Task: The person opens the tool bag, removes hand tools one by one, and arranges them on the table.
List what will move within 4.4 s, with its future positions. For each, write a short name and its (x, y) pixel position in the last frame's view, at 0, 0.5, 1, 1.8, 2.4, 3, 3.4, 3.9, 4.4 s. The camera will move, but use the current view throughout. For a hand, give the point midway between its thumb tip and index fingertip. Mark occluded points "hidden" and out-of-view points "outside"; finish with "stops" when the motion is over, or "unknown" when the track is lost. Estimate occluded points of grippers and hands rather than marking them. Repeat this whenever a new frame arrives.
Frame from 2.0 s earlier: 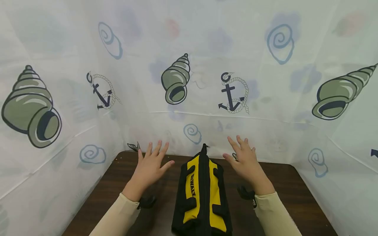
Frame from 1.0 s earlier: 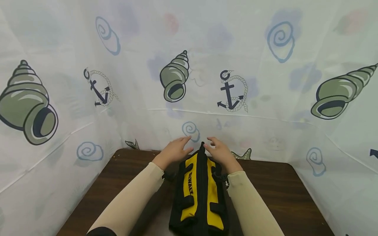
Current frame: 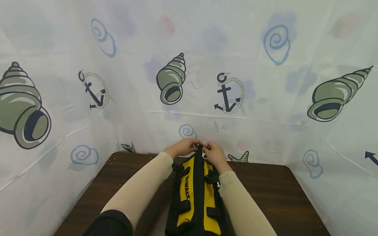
left hand: (196, 147) (193, 148) (192, 149) (192, 149) (192, 148) (194, 148) (193, 163) (183, 176) (176, 181)
right hand: (198, 148) (196, 149) (195, 162) (197, 199) unknown

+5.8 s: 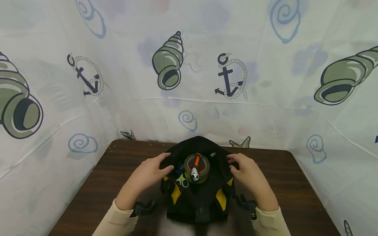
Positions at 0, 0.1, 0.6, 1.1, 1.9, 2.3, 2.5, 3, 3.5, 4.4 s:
orange and black utility knife: (196, 167) (196, 167) (196, 167) (196, 167) (196, 169) (195, 167) (194, 167) (196, 163) (206, 154) (253, 150)
right hand: (223, 162) (221, 162) (210, 163) (192, 155) (189, 160) (188, 161) (188, 161) (189, 158) (198, 146) (246, 148)

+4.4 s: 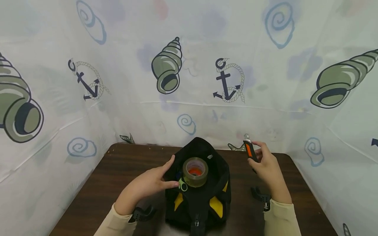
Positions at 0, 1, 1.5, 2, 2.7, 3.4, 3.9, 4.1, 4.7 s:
orange and black utility knife: (250, 152) (245, 167) stops
right hand: (244, 150) (239, 165) (238, 165) (239, 164) (242, 151) (227, 152) (205, 162) (200, 166) (184, 161)

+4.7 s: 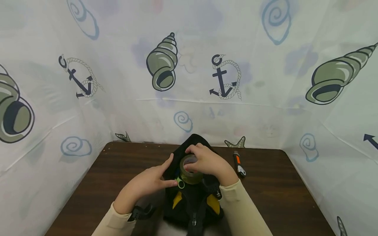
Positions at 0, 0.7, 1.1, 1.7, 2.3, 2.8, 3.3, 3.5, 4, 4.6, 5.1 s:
clear packing tape roll: (191, 169) (191, 169) (191, 169) (190, 169) (192, 162) (211, 155) (241, 149) (250, 147) (264, 148) (265, 154) (262, 161)
right hand: (180, 160) (182, 160) (185, 163) (186, 164) (188, 157) (206, 152) (237, 147) (246, 145) (260, 145) (263, 148) (260, 156)

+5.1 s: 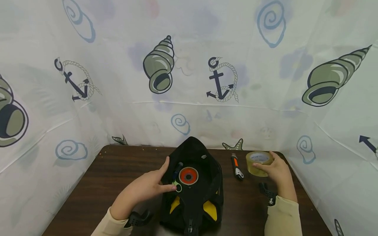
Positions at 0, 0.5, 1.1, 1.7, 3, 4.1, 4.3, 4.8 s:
right hand: (257, 158) (257, 162) (254, 164) (254, 163) (256, 140) (206, 156) (194, 159) (176, 165)

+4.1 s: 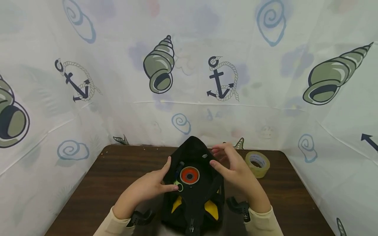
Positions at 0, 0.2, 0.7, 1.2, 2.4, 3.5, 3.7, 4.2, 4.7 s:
white tape roll with yellow core: (190, 175) (190, 175) (190, 175) (190, 175) (189, 175) (189, 172) (188, 169) (186, 166) (205, 163)
right hand: (207, 156) (195, 158) (177, 164) (177, 164) (183, 175) (184, 172) (183, 167) (180, 163) (202, 161)

